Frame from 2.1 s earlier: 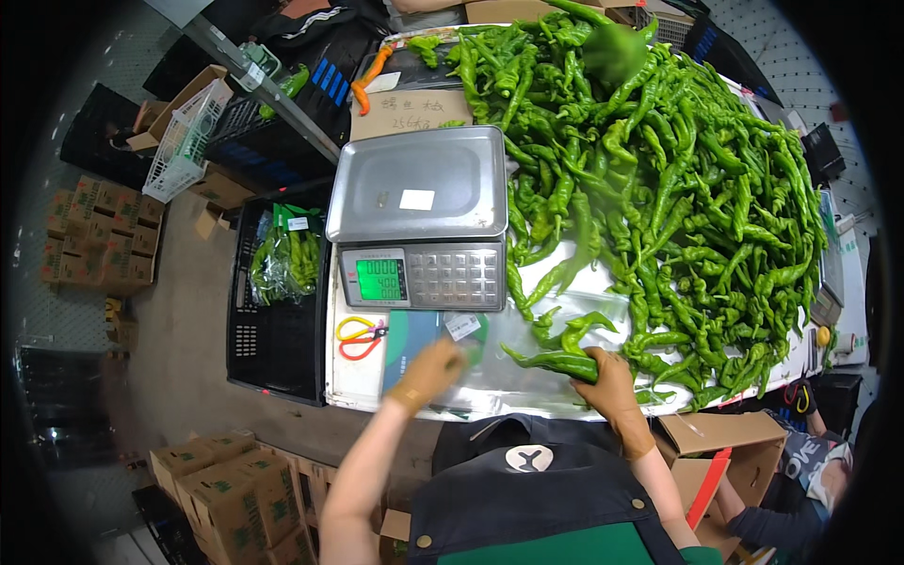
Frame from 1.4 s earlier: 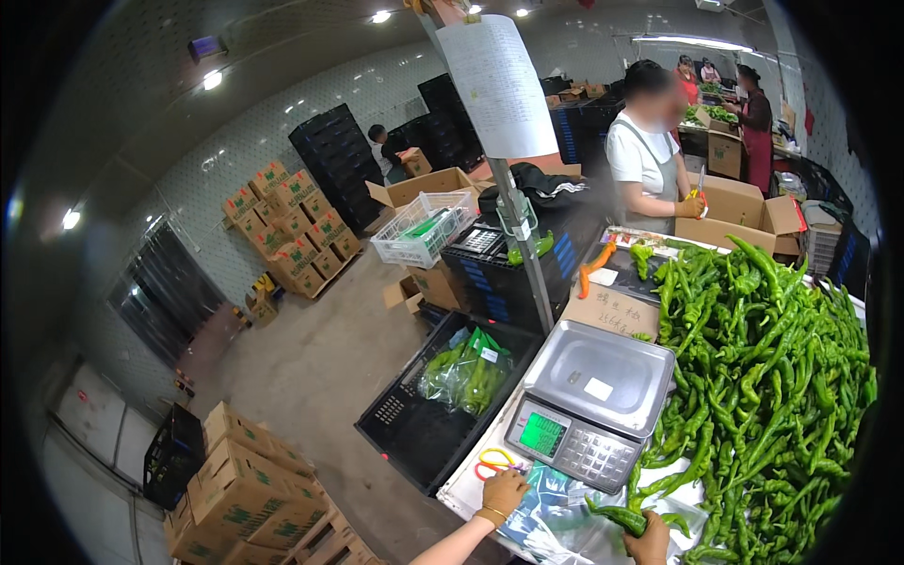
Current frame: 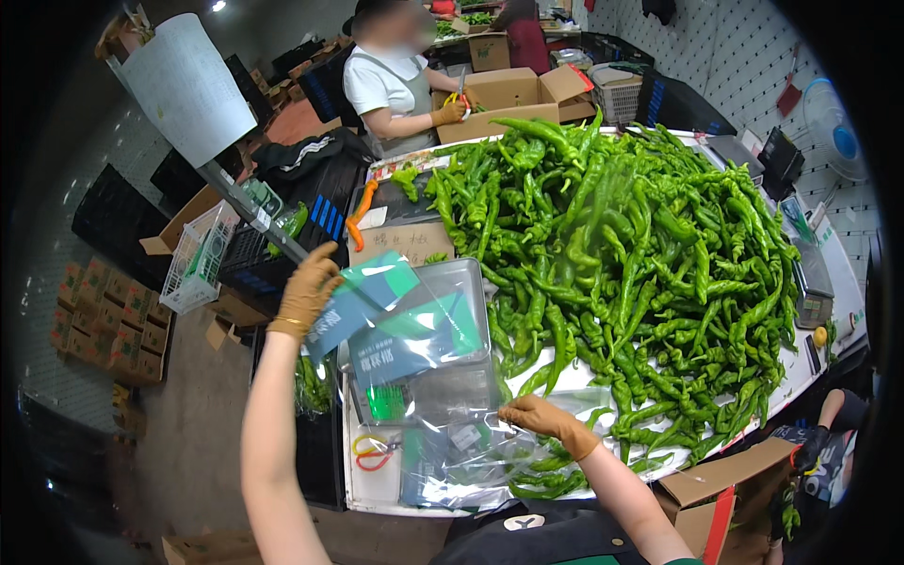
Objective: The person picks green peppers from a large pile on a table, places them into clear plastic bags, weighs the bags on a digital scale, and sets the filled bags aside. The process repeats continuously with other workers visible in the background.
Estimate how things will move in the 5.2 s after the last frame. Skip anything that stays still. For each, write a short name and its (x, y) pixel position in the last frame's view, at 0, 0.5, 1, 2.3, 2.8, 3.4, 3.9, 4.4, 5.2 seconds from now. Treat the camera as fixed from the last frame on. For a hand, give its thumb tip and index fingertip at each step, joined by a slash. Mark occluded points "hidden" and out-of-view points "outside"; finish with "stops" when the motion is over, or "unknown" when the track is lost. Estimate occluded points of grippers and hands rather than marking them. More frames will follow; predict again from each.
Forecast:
clear plastic bag with green and blue print: (424, 332) (427, 328) (460, 323) (429, 358) (438, 362) (440, 353) (458, 337) (423, 330) (401, 328)
clear plastic bag with green header and white label: (431, 388) (443, 377) (439, 382) (437, 436) (445, 447) (431, 437) stops
curved green pepper: hidden hidden hidden hidden (550, 435) (507, 396) (494, 350) (466, 329) (421, 301)
left hand: (340, 282)/(333, 275) (327, 293)/(318, 285) (408, 388)/(399, 364) (439, 425)/(450, 419) (432, 401)/(455, 372) (439, 398)/(458, 363) (444, 415)/(465, 376) (468, 416)/(474, 381) (460, 415)/(467, 378)
right hand: (500, 414)/(505, 420) (528, 371)/(517, 384) (530, 358)/(520, 364) (478, 368)/(501, 378) (587, 437)/(575, 429) (530, 415)/(520, 411) (490, 375)/(481, 394) (467, 357)/(462, 355) (457, 360)/(449, 349)

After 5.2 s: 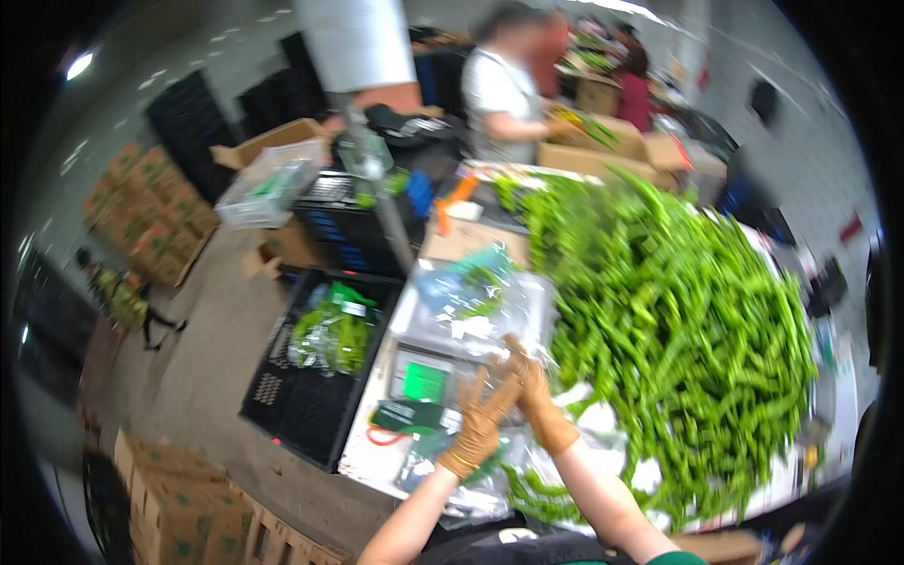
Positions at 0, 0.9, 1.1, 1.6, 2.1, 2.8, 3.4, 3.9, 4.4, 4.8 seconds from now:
clear plastic bag with green and blue print: (473, 318) (494, 337) (494, 335) (498, 327) (501, 347) (499, 347) (488, 341) (505, 337) stops
twisted light green pepper: hidden (596, 486) (559, 445) (520, 310) (537, 329) stops
curved dark green pepper: (537, 506) (537, 506) (537, 506) (537, 506) (537, 506) (529, 499) (537, 505) (582, 491) (512, 420) (503, 355)
left hand: (496, 418)/(519, 386) (473, 432)/(514, 398) (484, 431)/(520, 396) (494, 437)/(530, 407) (479, 437)/(515, 404) (479, 434)/(517, 402) (489, 432)/(522, 400) (487, 428)/(523, 386) (501, 441)/(541, 413) (501, 449)/(544, 417)
right hand: (513, 366)/(506, 354) (612, 512)/(610, 492) (567, 475)/(553, 466) (491, 341)/(502, 327) (570, 478)/(563, 472) (556, 513)/(555, 504) (566, 519)/(554, 499) (598, 527)/(593, 493) (512, 449)/(519, 419) (506, 395)/(510, 363)

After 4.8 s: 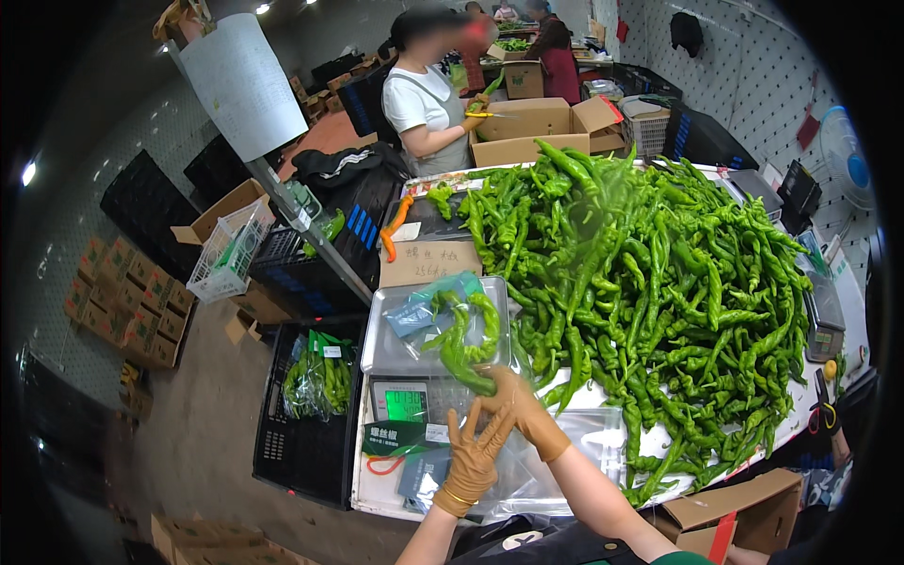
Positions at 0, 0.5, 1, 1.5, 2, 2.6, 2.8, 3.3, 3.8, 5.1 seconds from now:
clear plastic bag with green and blue print: (455, 346) (452, 335) (458, 344) (460, 342) (450, 341) (451, 344) (459, 349) (466, 353) (464, 350) (472, 353)
curved dark green pepper: (459, 363) (438, 310) hidden hidden hidden hidden hidden hidden hidden hidden
long green pepper: hidden hidden hidden (560, 288) (547, 466) (430, 337) (431, 339) (439, 344) (439, 344) hidden
green pepper: hidden hidden hidden hidden hidden hidden hidden (559, 322) (555, 323) (460, 335)
left hand: (483, 451)/(512, 412) (482, 452)/(509, 414) (461, 460)/(489, 423) (461, 455)/(490, 422) (487, 440)/(513, 399) (475, 460)/(500, 425) (476, 462)/(505, 425) (469, 452)/(497, 420) (465, 457)/(496, 422) (476, 454)/(506, 416)
right hand: (476, 399)/(474, 368) (457, 351)/(456, 309) (598, 348)/(589, 337) (599, 282)/(600, 270) (585, 483)/(570, 470) (432, 366)/(442, 351) (444, 378)/(449, 348) (611, 350)/(611, 339) (546, 346)/(558, 337) (465, 355)/(470, 335)

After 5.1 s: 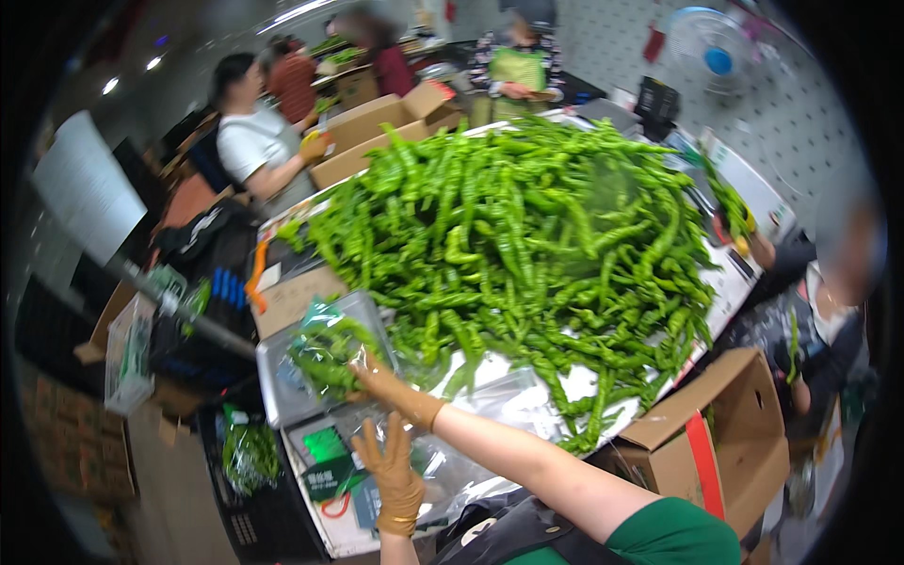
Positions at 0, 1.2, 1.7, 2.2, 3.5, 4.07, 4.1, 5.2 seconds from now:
long thin green pepper: hidden (527, 465) (370, 379) (342, 348) hidden hidden hidden hidden
large thick green pepper: hidden hidden hidden hidden (580, 272) (540, 428) (537, 430) (557, 291)
left hand: (400, 466)/(406, 422) (398, 460)/(405, 410) (407, 456)/(415, 410) (397, 455)/(405, 406) (399, 456)/(403, 406) (402, 449)/(403, 397) (403, 447)/(404, 396) (386, 460)/(382, 407)
right hand: (352, 377)/(350, 356) (613, 452)/(578, 450) (419, 414)/(414, 387) (358, 363)/(360, 335) (623, 306)/(627, 290) (589, 463)/(583, 442) (584, 462)/(580, 439) (567, 342)/(579, 332)

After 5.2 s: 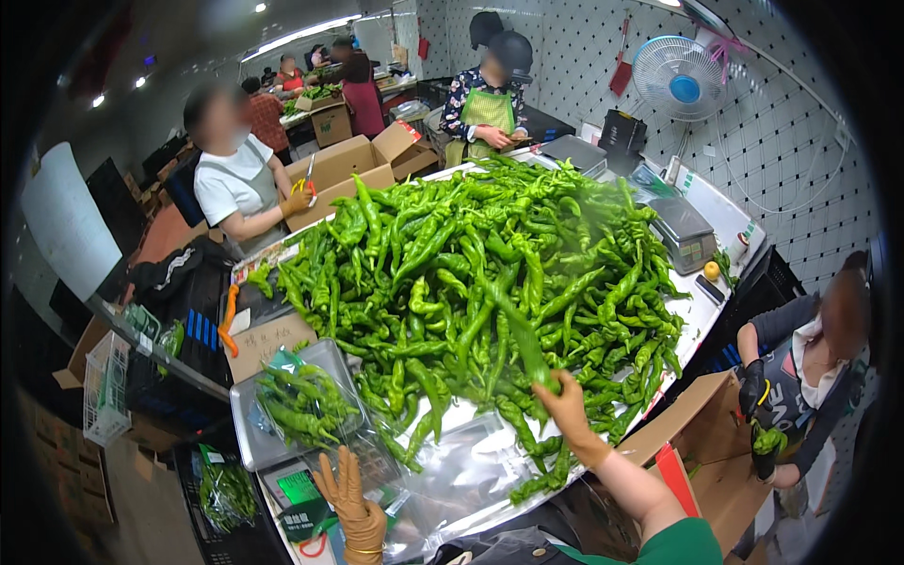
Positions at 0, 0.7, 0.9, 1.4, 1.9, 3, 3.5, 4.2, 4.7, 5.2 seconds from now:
clear plastic bag with green and blue print: (318, 417) (322, 417) (320, 416) (318, 419) (306, 419) (342, 426) (340, 435) (334, 423) (316, 421) (330, 421)
large thick green pepper: (523, 336) (528, 276) (528, 276) (528, 276) hidden hidden hidden hidden hidden hidden
long slender green pepper: hidden (475, 368) (495, 401) (424, 467) (317, 398) hidden hidden hidden hidden hidden
left hand: (361, 502)/(354, 453) (360, 500)/(361, 457) (368, 499)/(366, 451) (383, 491)/(381, 445) (388, 490)/(386, 450) (388, 502)/(410, 499) (392, 502)/(406, 505) (390, 516)/(379, 495) (290, 492)/(303, 490) (323, 479)/(326, 471)
right hand: (534, 386)/(546, 375) (511, 335)/(504, 331) (551, 404)/(542, 385) (453, 495)/(458, 479) (339, 416)/(341, 393) (424, 500)/(407, 498) (443, 512)/(436, 506) (458, 449)/(426, 458) (370, 404)/(372, 404) (357, 401)/(363, 391)

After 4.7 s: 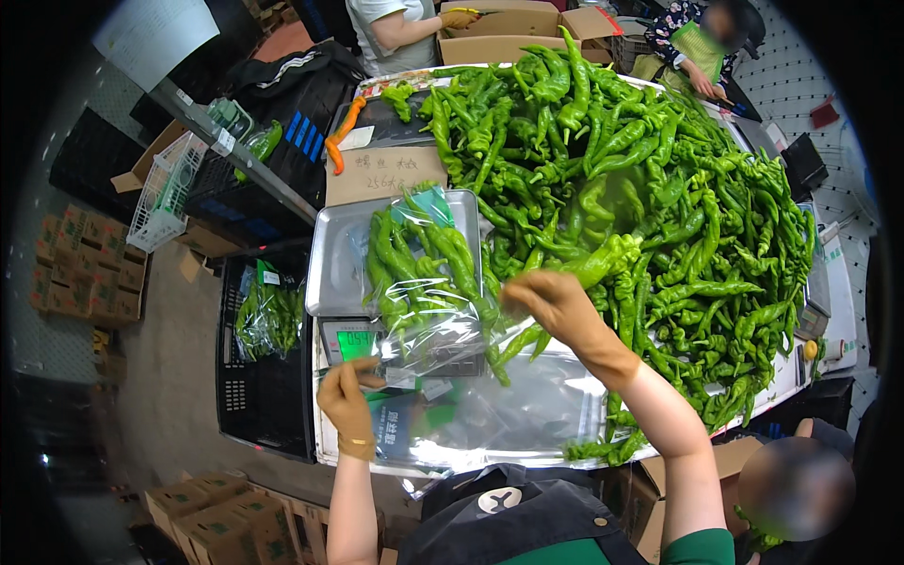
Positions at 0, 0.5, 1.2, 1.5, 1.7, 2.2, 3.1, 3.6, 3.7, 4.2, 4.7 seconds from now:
clear plastic bag with green and blue print: (427, 290) (430, 286) (488, 374) (487, 404) (486, 404) (215, 357) (295, 300) (299, 304) (298, 300) (298, 296) (318, 312)
left hand: (354, 362)/(370, 362) (393, 349)/(400, 341) (390, 390)/(379, 351) (417, 415)/(426, 385) (412, 418)/(424, 391) (222, 386)/(195, 375) (314, 333)/(311, 313) (315, 339)/(313, 332) (314, 337)/(314, 336) (313, 329)/(297, 306) (296, 307)/(291, 305)
right hand: (509, 299)/(508, 298) (473, 275)/(485, 267) (519, 357)/(468, 367) (511, 389)/(470, 396) (500, 391)/(466, 394) (483, 359)/(478, 349) (485, 377)/(488, 368) (474, 384)/(476, 378) (474, 384)/(476, 377) (473, 383)/(475, 378) (466, 377)/(471, 377)

